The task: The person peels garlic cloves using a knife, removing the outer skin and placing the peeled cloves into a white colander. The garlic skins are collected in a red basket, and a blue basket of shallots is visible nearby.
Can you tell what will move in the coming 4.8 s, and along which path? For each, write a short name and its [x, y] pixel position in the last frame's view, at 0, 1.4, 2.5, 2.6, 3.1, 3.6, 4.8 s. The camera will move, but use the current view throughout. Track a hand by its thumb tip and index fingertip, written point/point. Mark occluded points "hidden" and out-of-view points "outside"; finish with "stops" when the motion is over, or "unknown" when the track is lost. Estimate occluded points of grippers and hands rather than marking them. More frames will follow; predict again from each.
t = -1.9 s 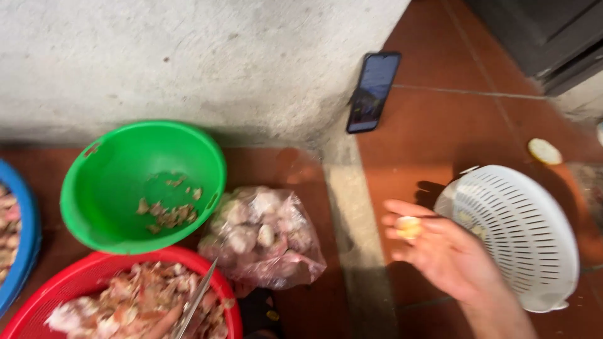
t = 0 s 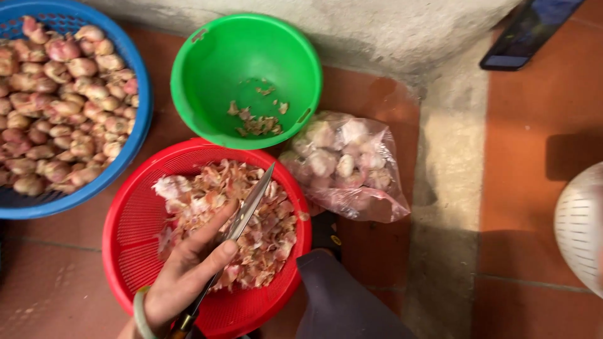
kitchen knife with wooden handle: [229, 240] [229, 250] [240, 248] [239, 248] [223, 244] [231, 248] [245, 249]
left hand: [233, 247]/[234, 202] [222, 265]/[230, 209] [242, 267]/[248, 211] [241, 267]/[248, 212] [229, 253]/[228, 205] [236, 257]/[235, 218] [244, 272]/[252, 202]
right hand: [534, 190]/[530, 179] [260, 220]/[252, 214] [265, 221]/[264, 210] [265, 222]/[263, 210] [302, 225]/[299, 211] [579, 204]/[575, 191] [282, 214]/[271, 181]

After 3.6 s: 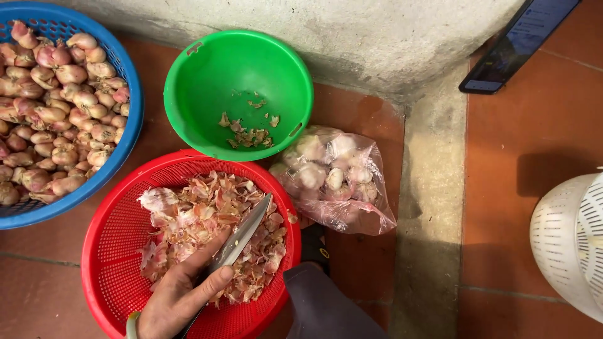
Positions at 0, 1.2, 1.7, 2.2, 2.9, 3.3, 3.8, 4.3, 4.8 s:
kitchen knife with wooden handle: [222, 262] [242, 263] [234, 276] [229, 282] [236, 278] [236, 285] [241, 263] [208, 261] [185, 255]
garlic bulb: hidden [270, 214] [261, 222] [253, 235] [261, 231] [264, 233] [255, 225] [248, 214] [244, 234]
left hand: [229, 271]/[227, 230] [241, 286]/[249, 215] [241, 300]/[240, 222] [237, 313]/[235, 249] [243, 310]/[233, 230] [239, 316]/[233, 233] [251, 289]/[236, 238] [222, 236]/[230, 221] [194, 235]/[190, 208]
right hand: [553, 217]/[549, 204] [278, 227]/[267, 194] [261, 241]/[253, 202] [260, 249]/[246, 222] [252, 261]/[242, 225] [252, 263]/[243, 228] [247, 263]/[240, 217] [252, 231]/[235, 209] [232, 254]/[227, 229]

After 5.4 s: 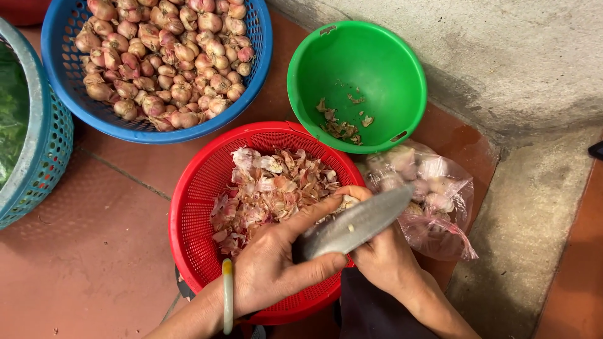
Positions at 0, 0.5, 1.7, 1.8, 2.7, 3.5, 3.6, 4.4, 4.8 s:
kitchen knife with wooden handle: [325, 241] [334, 235] [315, 242] [315, 241] [303, 243] [312, 250] [311, 248] [267, 230] [315, 261]
garlic bulb: [349, 203] [346, 210] [364, 230] [364, 216] [352, 223] [333, 219] [334, 217] [337, 234] [343, 231]
left hand: [339, 262]/[335, 198] [344, 260]/[334, 228] [311, 259]/[334, 219] [313, 260]/[332, 218] [297, 253]/[324, 211] [314, 272]/[326, 208] [316, 272]/[325, 212] [285, 236]/[286, 197] [313, 288]/[329, 233]
right hand: [337, 232]/[338, 194] [329, 242]/[330, 209] [332, 247]/[330, 197] [349, 228]/[346, 203] [350, 241]/[341, 204] [327, 238]/[317, 205] [328, 240]/[317, 207] [330, 244]/[314, 220] [342, 271]/[317, 231]

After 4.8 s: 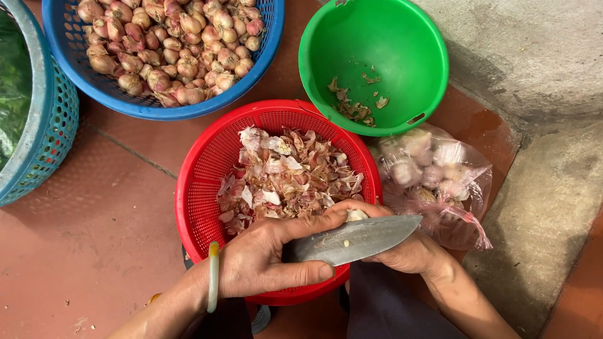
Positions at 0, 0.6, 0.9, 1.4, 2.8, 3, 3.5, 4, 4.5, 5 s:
kitchen knife with wooden handle: [325, 247] [306, 230] [281, 217] [320, 240] [266, 217] [288, 237] [315, 252] [303, 241] [319, 256] [307, 240]
garlic bulb: [354, 218] [352, 221] [341, 221] hidden [345, 232] [346, 221] [346, 221] [357, 228] [350, 222] [360, 228]
left hand: [323, 274]/[340, 219] [312, 243]/[328, 201] [296, 214]/[298, 183] [321, 262]/[333, 207] [285, 229]/[302, 188] [291, 254]/[309, 195] [313, 272]/[333, 225] [309, 256]/[326, 215] [314, 277]/[336, 220] [306, 261]/[327, 215]
right hand: [353, 258]/[326, 216] [340, 225]/[326, 202] [342, 230]/[327, 199] [340, 234]/[337, 194] [333, 254]/[324, 207] [332, 234]/[325, 215] [335, 238]/[325, 217] [336, 246]/[326, 222] [340, 246]/[328, 212] [340, 248]/[325, 211]

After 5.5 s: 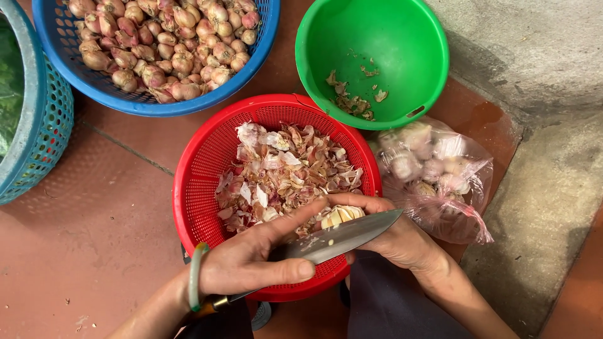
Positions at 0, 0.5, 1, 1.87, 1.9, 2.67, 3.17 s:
kitchen knife with wooden handle: [313, 249] [264, 220] [319, 243] [295, 229] [296, 229] [311, 235] [311, 228]
garlic bulb: [342, 218] [342, 213] [338, 220] [349, 208] [350, 208] [351, 206] [370, 206]
left hand: [305, 268]/[323, 203] [275, 215]/[287, 173] [316, 260]/[338, 203] [296, 234]/[321, 197] [296, 234]/[321, 197] [309, 249]/[331, 194] [309, 244]/[329, 193]
right hand: [342, 239]/[324, 200] [337, 234]/[318, 197] [325, 241]/[321, 223] [340, 208]/[325, 201] [340, 208]/[326, 201] [339, 205]/[329, 213] [341, 208]/[341, 194]

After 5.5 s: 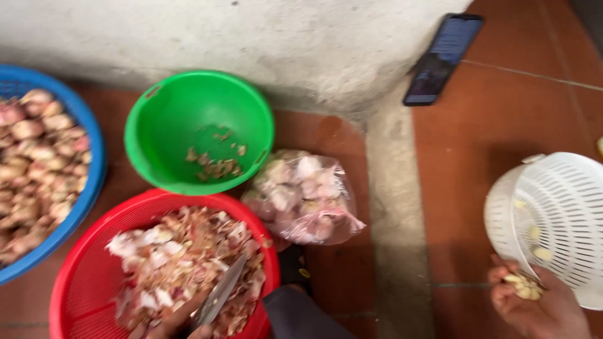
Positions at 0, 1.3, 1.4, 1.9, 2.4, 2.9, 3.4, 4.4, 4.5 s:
kitchen knife with wooden handle: [209, 309] [145, 315] [136, 330] [148, 313] [130, 307] [152, 318] [133, 319] [139, 310] [123, 314]
white plastic colander: [551, 226] [190, 124] stops
garlic bulb: [524, 285] [225, 218] [206, 244] [201, 269] [208, 280] [176, 265] [175, 277] [182, 281] [182, 280]
left hand: [196, 325]/[201, 300] [128, 332]/[150, 271] outside/[146, 269] [146, 322]/[158, 259] [134, 301]/[150, 258] outside/[162, 270] [141, 331]/[152, 276] [148, 312]/[154, 264] [137, 301]/[143, 260]
right hand: [525, 266]/[498, 258] [223, 238]/[199, 203] [200, 272]/[169, 226] [193, 274]/[177, 261] [197, 280]/[182, 276] [179, 279]/[168, 259] [181, 290]/[158, 274] [184, 293]/[166, 272] [185, 293]/[163, 268]

